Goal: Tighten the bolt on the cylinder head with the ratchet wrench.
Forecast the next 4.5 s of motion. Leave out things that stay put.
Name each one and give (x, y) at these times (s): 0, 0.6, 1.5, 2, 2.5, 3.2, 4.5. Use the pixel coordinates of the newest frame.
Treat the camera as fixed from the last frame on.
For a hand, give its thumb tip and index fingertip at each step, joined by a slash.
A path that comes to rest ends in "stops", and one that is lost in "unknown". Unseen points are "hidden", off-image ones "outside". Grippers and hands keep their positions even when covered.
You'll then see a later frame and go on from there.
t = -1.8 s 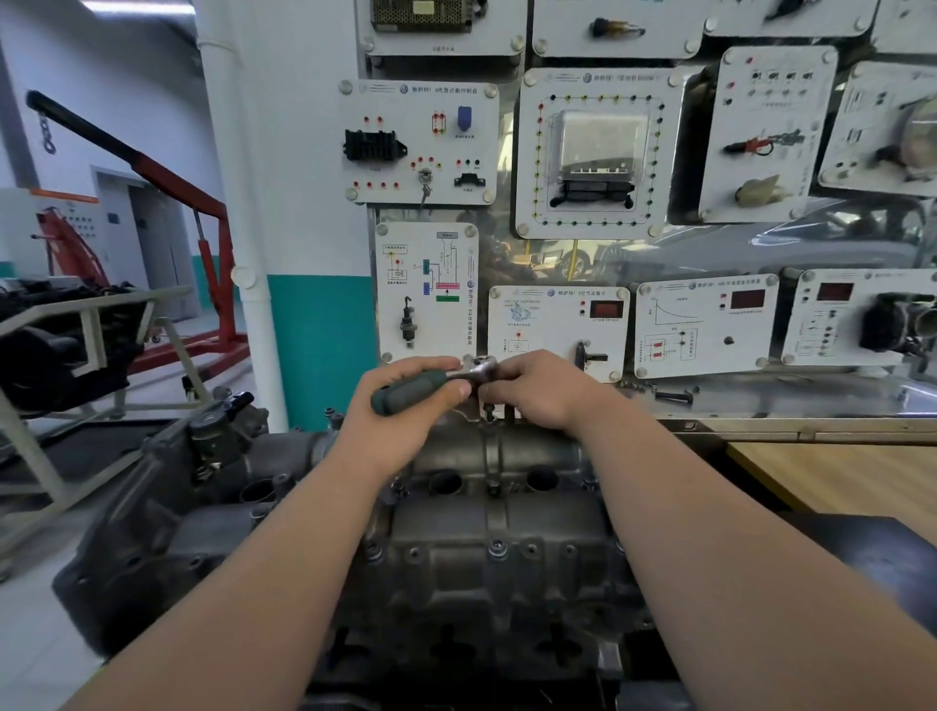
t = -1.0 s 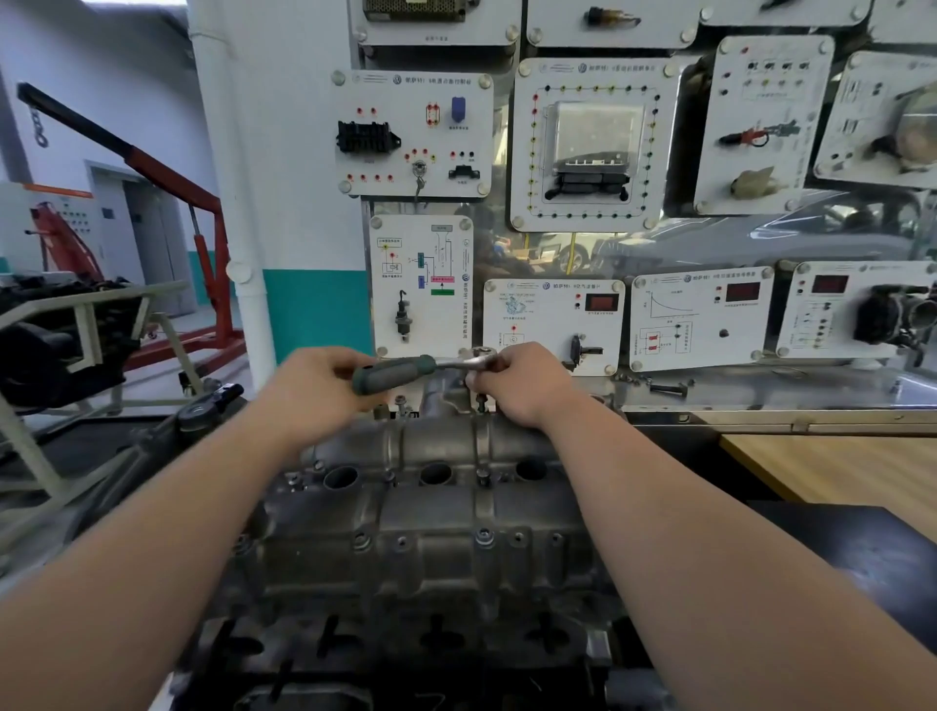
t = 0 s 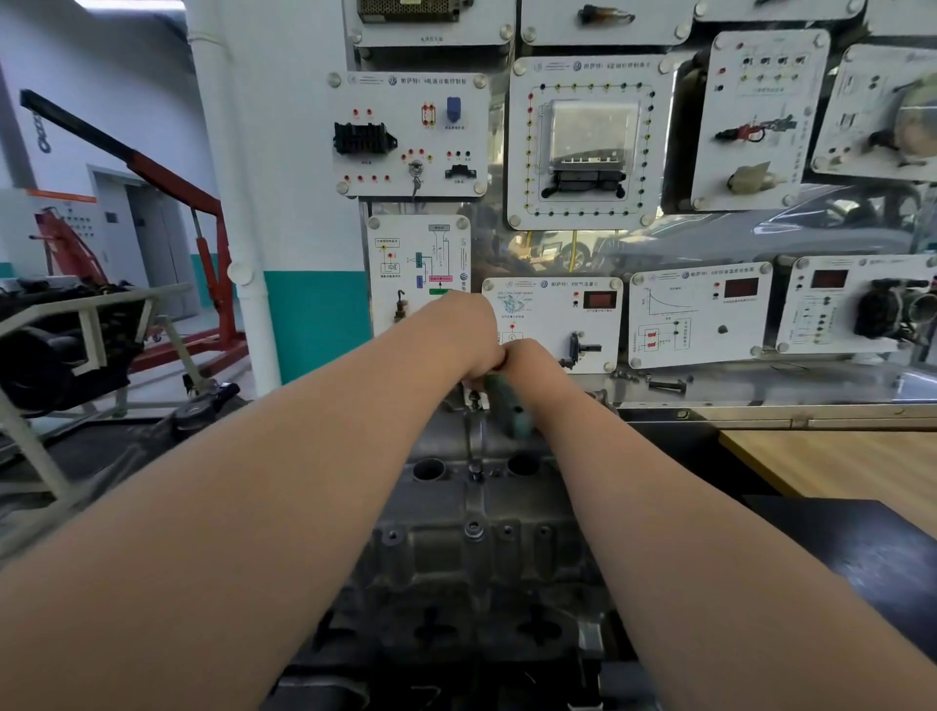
green-handled ratchet wrench: (504, 396) (445, 397) hidden hidden hidden (477, 360) (474, 359)
left hand: (497, 344)/(477, 346) (492, 354)/(462, 353) (485, 358)/(474, 353) (494, 343)/(474, 336) (481, 343)/(463, 340) (470, 355)/(472, 352) (463, 358)/(483, 353)

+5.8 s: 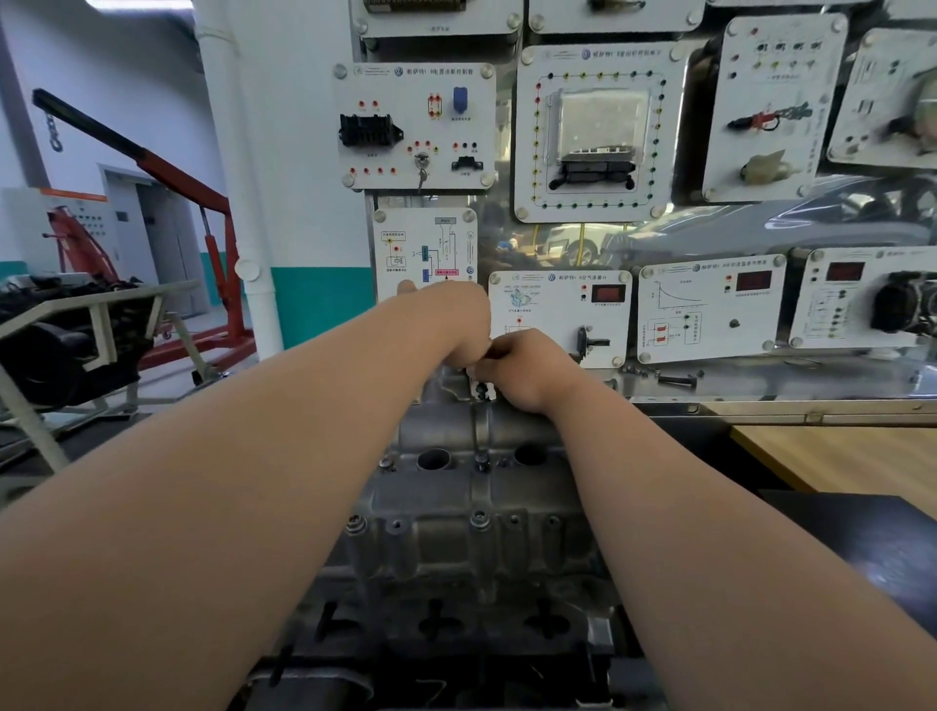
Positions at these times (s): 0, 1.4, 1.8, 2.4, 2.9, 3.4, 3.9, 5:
green-handled ratchet wrench: hidden hidden hidden (442, 385) (450, 385) (458, 384) (484, 349) hidden
left hand: (470, 338)/(477, 331) (484, 343)/(478, 338) (480, 350)/(478, 353) (492, 343)/(473, 340) (495, 338)/(471, 345) (494, 340)/(469, 340) (474, 344)/(478, 332) (482, 341)/(480, 348)
right hand: (470, 368)/(477, 380) (471, 368)/(487, 384) (470, 371)/(479, 384) (471, 369)/(492, 384) stops

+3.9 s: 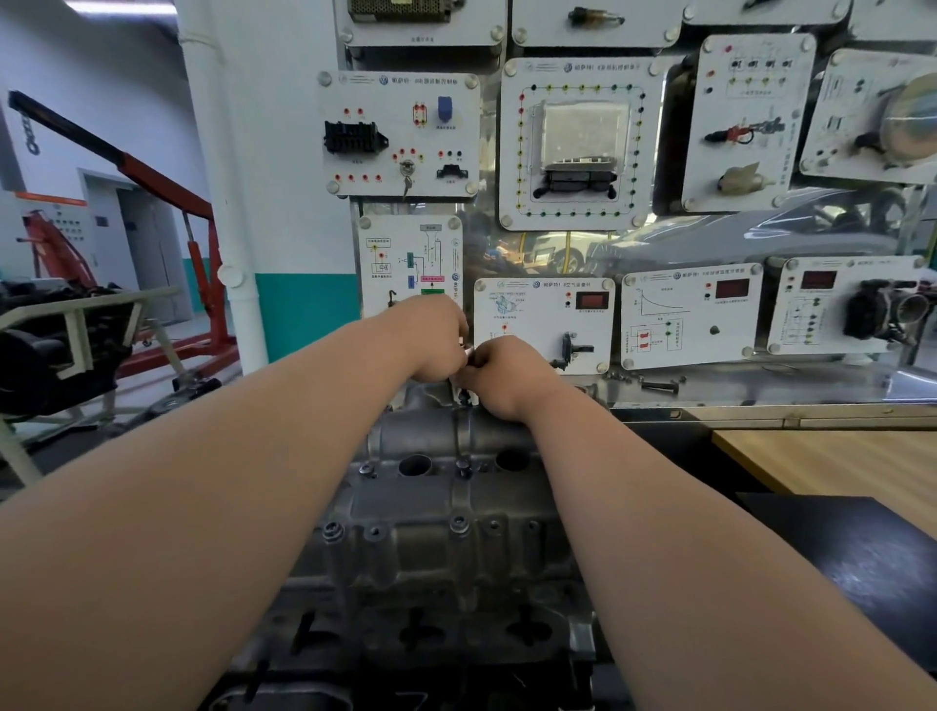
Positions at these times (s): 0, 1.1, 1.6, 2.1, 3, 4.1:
green-handled ratchet wrench: (467, 355) hidden hidden hidden (461, 356) (409, 402)
left hand: (457, 349)/(461, 338) (465, 346)/(463, 354) (465, 353)/(453, 363) (476, 352)/(447, 366) (466, 360)/(450, 361) (476, 357)/(438, 363)

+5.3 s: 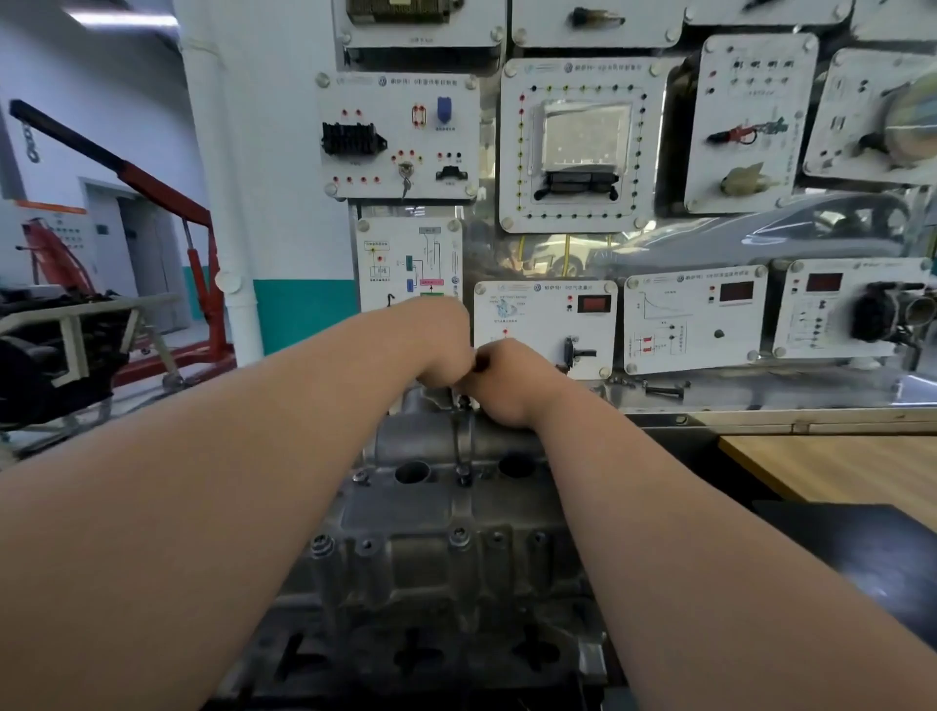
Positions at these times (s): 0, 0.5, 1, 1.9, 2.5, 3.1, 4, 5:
green-handled ratchet wrench: hidden hidden hidden hidden (415, 414) (420, 408) (464, 361) (466, 357)
left hand: (460, 352)/(448, 358) (459, 356)/(445, 360) (469, 350)/(449, 356) (464, 355)/(447, 364) (480, 352)/(440, 360) (486, 346)/(452, 354) (454, 352)/(462, 360) (468, 355)/(452, 358)

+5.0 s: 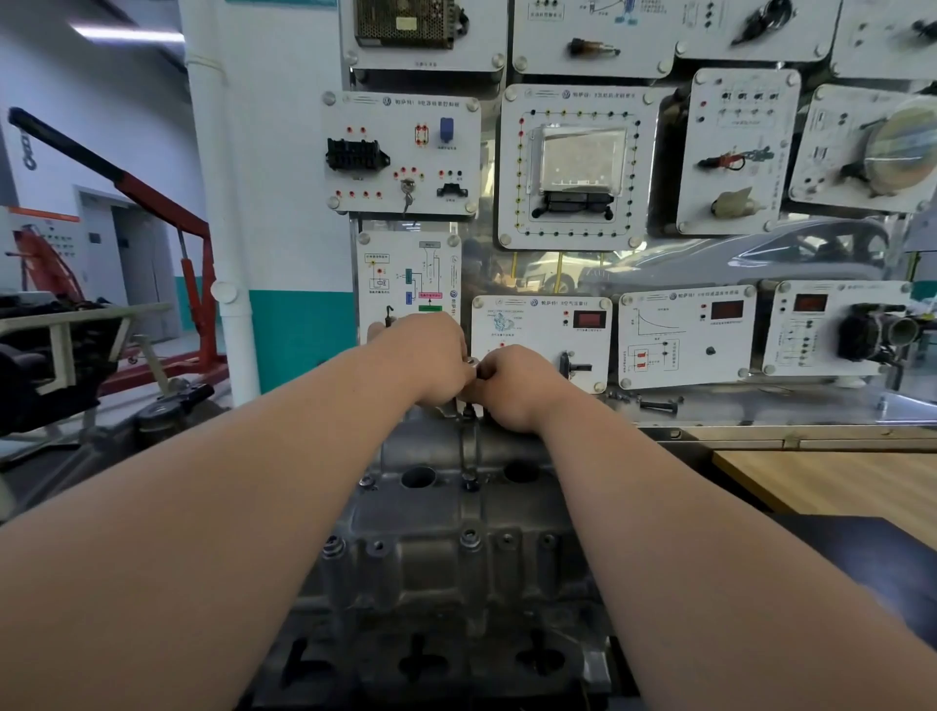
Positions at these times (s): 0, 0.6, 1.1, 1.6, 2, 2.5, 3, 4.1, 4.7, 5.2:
green-handled ratchet wrench: (471, 365) (474, 367) (471, 368) (473, 368) (474, 368) hidden hidden (416, 398) (456, 372) (456, 372)
left hand: (474, 362)/(457, 365) (469, 364)/(457, 374) (463, 358)/(459, 369) (469, 360)/(453, 369) (455, 364)/(469, 368) (463, 358)/(450, 369) (456, 363)/(451, 376) (457, 371)/(449, 377) (441, 378)/(444, 381) (461, 369)/(455, 376)

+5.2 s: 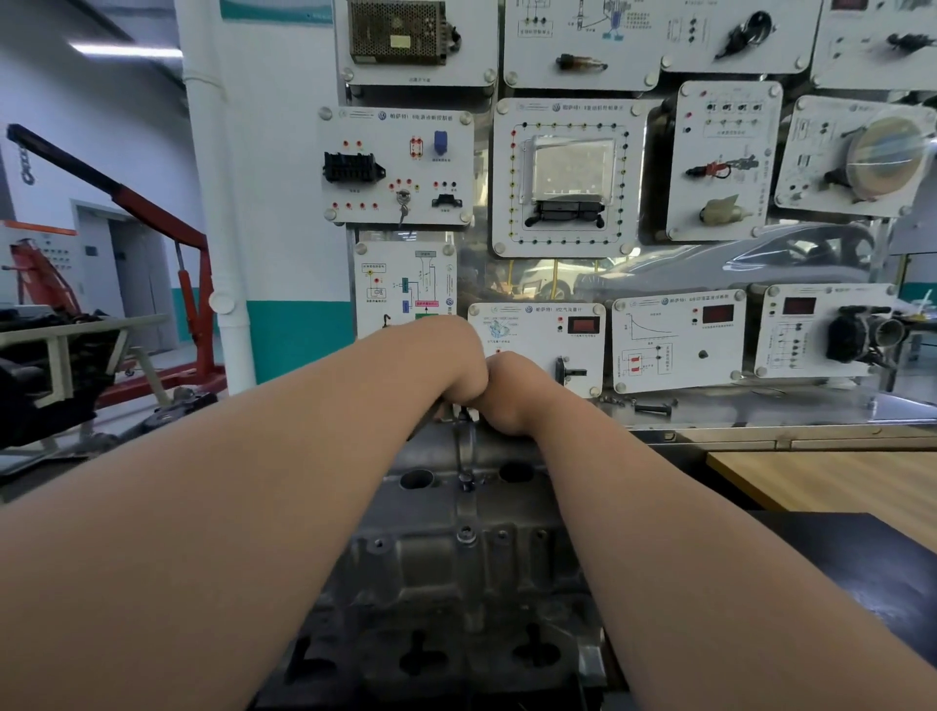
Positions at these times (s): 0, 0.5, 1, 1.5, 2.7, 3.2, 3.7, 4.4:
left hand: (457, 374)/(451, 382) (440, 376)/(432, 390) (438, 388)/(444, 390) (439, 391)/(446, 376) (442, 372)/(435, 368) (445, 377)/(444, 362) (447, 367)/(447, 371) (447, 369)/(438, 377)
right hand: (463, 392)/(472, 408) (457, 391)/(471, 403) (471, 395)/(479, 410) (479, 393)/(480, 410) (458, 392)/(480, 408) (451, 386)/(451, 363) stops

